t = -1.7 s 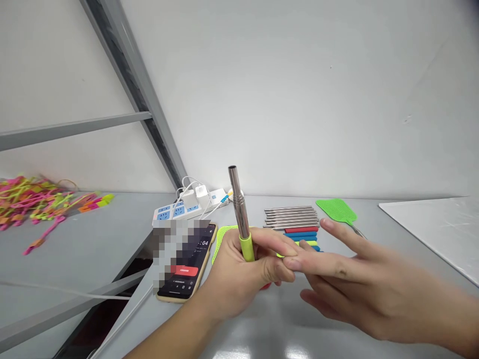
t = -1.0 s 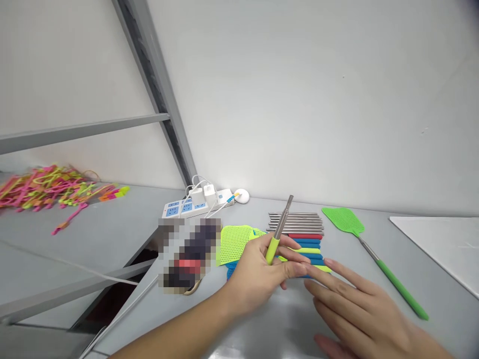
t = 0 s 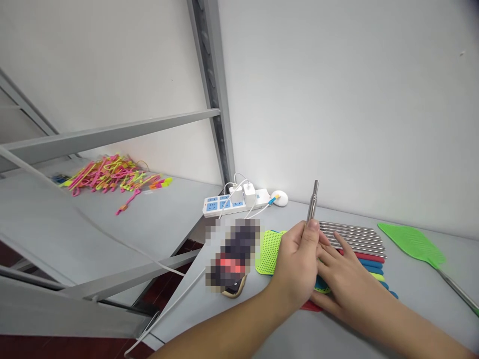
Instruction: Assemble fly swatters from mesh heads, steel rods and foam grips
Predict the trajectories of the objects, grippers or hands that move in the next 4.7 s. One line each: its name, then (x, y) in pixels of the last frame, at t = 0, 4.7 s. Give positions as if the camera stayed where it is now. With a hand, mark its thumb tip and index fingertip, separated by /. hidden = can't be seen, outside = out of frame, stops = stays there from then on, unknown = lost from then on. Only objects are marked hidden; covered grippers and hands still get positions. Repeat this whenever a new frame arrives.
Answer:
steel rod with lime foam grip: (311, 214) (358, 293)
lime mesh swatter head: (271, 253) (476, 273)
left hand: (312, 219)/(326, 245) (355, 304)/(336, 298)
right hand: (305, 287)/(295, 255) (425, 299)/(423, 283)

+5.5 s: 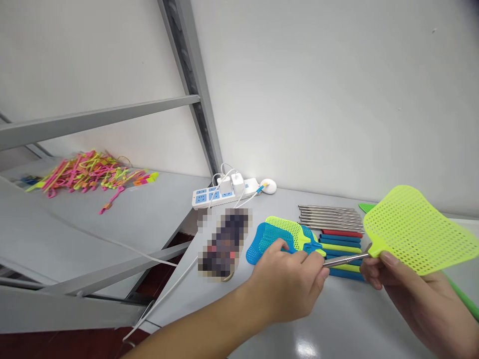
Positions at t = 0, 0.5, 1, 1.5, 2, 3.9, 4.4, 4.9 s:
steel rod with lime foam grip: (333, 262) (331, 260) (331, 261) (331, 262) (333, 261) hidden hidden (350, 269)
lime mesh swatter head: (415, 231) (408, 230) (407, 235) (416, 231) (411, 229) (427, 236) (429, 239) (431, 242)
left hand: (324, 272)/(315, 272) (322, 270)/(315, 270) (323, 270)/(315, 271) (323, 272)/(316, 271) (325, 271)/(318, 270) (398, 277)/(398, 310) (406, 287)/(399, 327) (381, 276)/(380, 285)
right hand: (382, 259)/(376, 268) (380, 256)/(372, 270) (376, 265)/(372, 272) (382, 261)/(378, 271) (385, 257)/(378, 272) (400, 255)/(398, 253) unknown

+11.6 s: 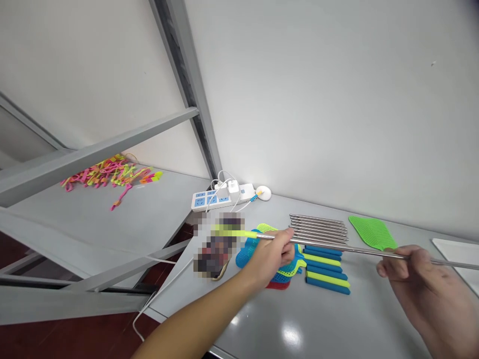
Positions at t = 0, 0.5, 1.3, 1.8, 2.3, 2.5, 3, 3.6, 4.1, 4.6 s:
steel rod with lime foam grip: (348, 248) (359, 243) (331, 248) (318, 239) (332, 249) (352, 259) (331, 272) (431, 288) (415, 282) hidden
lime mesh swatter head: hidden hidden outside outside outside outside (437, 306) outside (398, 235) (396, 236)
left hand: (293, 229)/(277, 250) (284, 222)/(271, 242) (279, 220)/(275, 243) (265, 211)/(258, 233) (316, 231)/(316, 258) (272, 224)/(283, 245) (272, 226)/(286, 248) (345, 283)/(340, 309) (322, 274)/(315, 283) (296, 253)/(289, 243)
right hand: (412, 249)/(397, 254) (424, 243)/(413, 248) (375, 253)/(353, 253) outside/(452, 233) (431, 244)/(396, 222) (458, 248)/(422, 224) (379, 256)/(348, 236) (395, 269)/(396, 276) (417, 283)/(415, 287) unknown

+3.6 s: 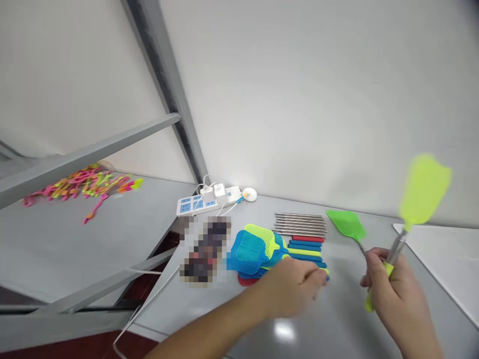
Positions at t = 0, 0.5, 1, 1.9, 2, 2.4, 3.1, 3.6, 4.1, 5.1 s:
lime mesh swatter head: (424, 189) (365, 226) stops
steel telescopic rod: (299, 214) (299, 214) (299, 214) (299, 214) (299, 214) (299, 214) (294, 214) (304, 206) (327, 230) (330, 247)
blue foam grip: (311, 276) (311, 276) (311, 276) (311, 276) (311, 276) (311, 276) (311, 276) (311, 276) (311, 276) (315, 293)
left hand: (322, 270)/(319, 294) (304, 266)/(299, 275) (281, 249)/(274, 241) (271, 264)/(259, 237) (270, 263)/(258, 236) (273, 266)/(259, 237) (289, 284)/(275, 251) (274, 259)/(263, 239) (264, 235)/(254, 223) (309, 297)/(314, 294)
right hand: (362, 253)/(365, 260) (383, 264)/(383, 268) unknown

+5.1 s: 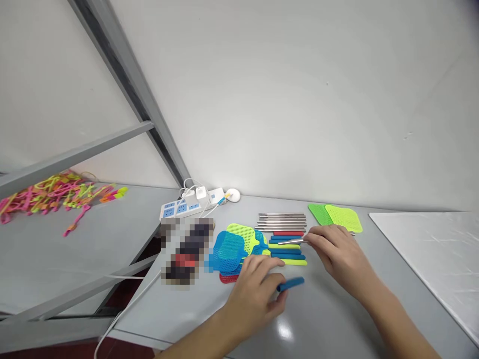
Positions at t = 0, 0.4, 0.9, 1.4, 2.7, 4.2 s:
steel telescopic rod: (301, 240) (345, 263) (311, 292) (298, 296) (173, 286) outside
blue foam grip: (288, 285) (289, 294) (282, 302) (272, 312) (165, 327) outside
blue mesh swatter head: (228, 250) (228, 250) (228, 250) (228, 250) (214, 258) (325, 322)
left hand: (281, 289)/(285, 286) (296, 297)/(297, 293) (289, 304)/(297, 305) (247, 265)/(268, 273) (163, 304)/(178, 306) outside
right hand: (317, 243)/(305, 240) (346, 243)/(337, 261) (302, 279)/(296, 295) (339, 251)/(329, 283) (207, 280)/(215, 249) outside/(339, 355)

